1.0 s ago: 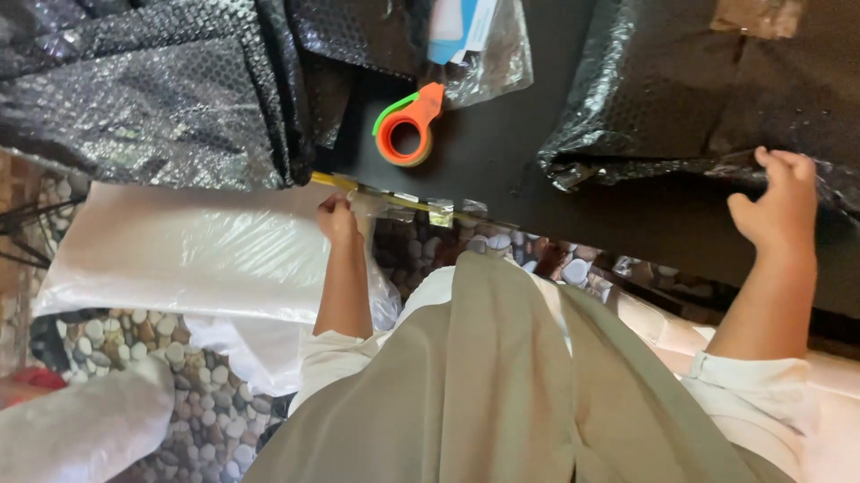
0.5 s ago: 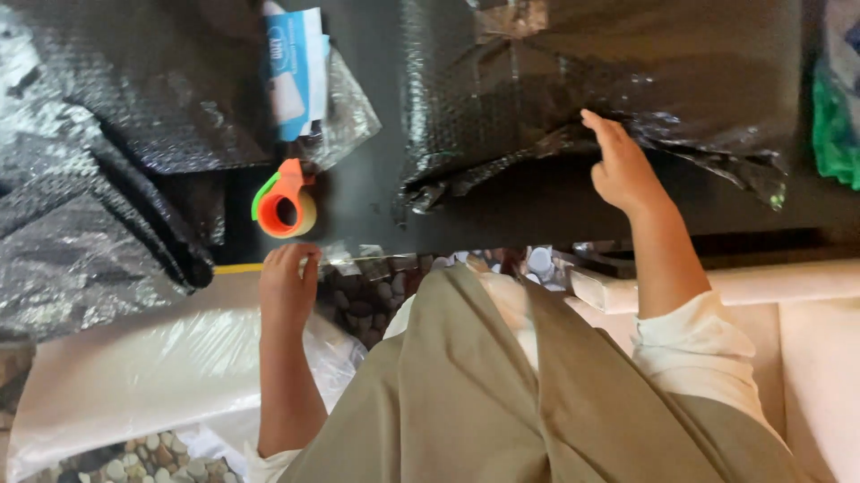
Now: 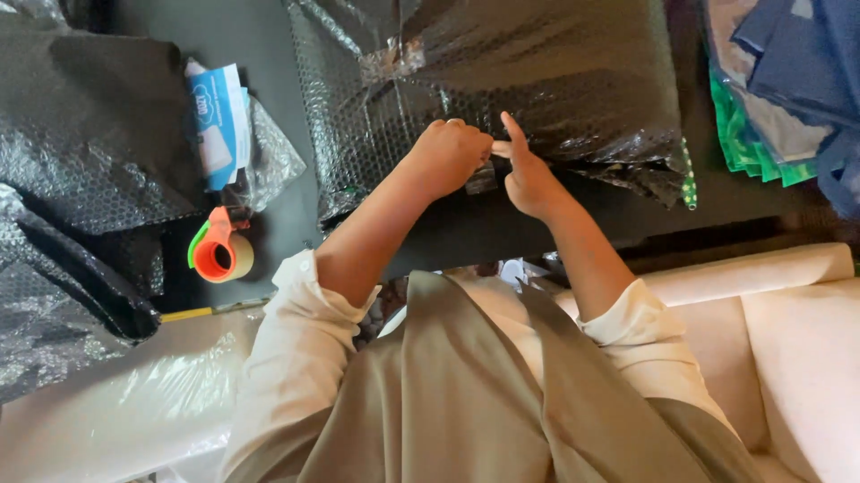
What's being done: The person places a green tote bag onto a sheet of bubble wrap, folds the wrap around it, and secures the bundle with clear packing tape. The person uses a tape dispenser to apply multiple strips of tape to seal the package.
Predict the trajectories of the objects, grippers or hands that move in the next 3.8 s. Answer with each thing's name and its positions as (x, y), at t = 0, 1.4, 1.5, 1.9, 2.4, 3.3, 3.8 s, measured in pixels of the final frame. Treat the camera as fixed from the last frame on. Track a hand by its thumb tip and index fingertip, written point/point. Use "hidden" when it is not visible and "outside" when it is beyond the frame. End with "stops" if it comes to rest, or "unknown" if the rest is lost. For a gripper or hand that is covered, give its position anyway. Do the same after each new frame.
black bubble-wrapped package: (490, 74) (488, 61) (483, 59) (476, 66) (471, 82) (462, 79) (457, 74)
clear tape strip: (482, 174) (474, 144) (476, 142) (481, 148) stops
left hand: (474, 165)/(474, 159) (471, 152)/(472, 145) (470, 155)/(468, 148) (452, 178)/(457, 140) (327, 231)/(308, 221) (368, 215)/(368, 214) (349, 204)/(329, 205)
right hand: (518, 175)/(507, 114) (482, 169)/(477, 119) (485, 171)/(478, 118) (471, 191)/(468, 162) (388, 227)/(370, 206) (331, 198)/(340, 203) (344, 188)/(342, 172)

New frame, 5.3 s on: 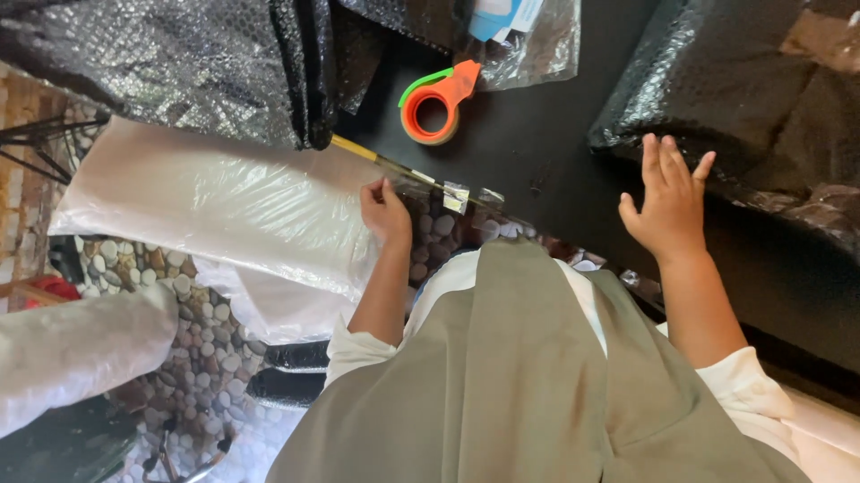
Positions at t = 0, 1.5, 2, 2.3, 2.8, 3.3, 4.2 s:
black bubble-wrapped package: (752, 107) outside outside outside outside outside (843, 144)
clear tape strip: (391, 184) (686, 133) (651, 156) stops
left hand: (387, 183)/(388, 183) (640, 157)/(664, 133) (843, 274)/outside outside outside outside (646, 197)/(650, 194)
right hand: (627, 194)/(650, 137) (655, 196)/(668, 161) outside outside outside outside outside

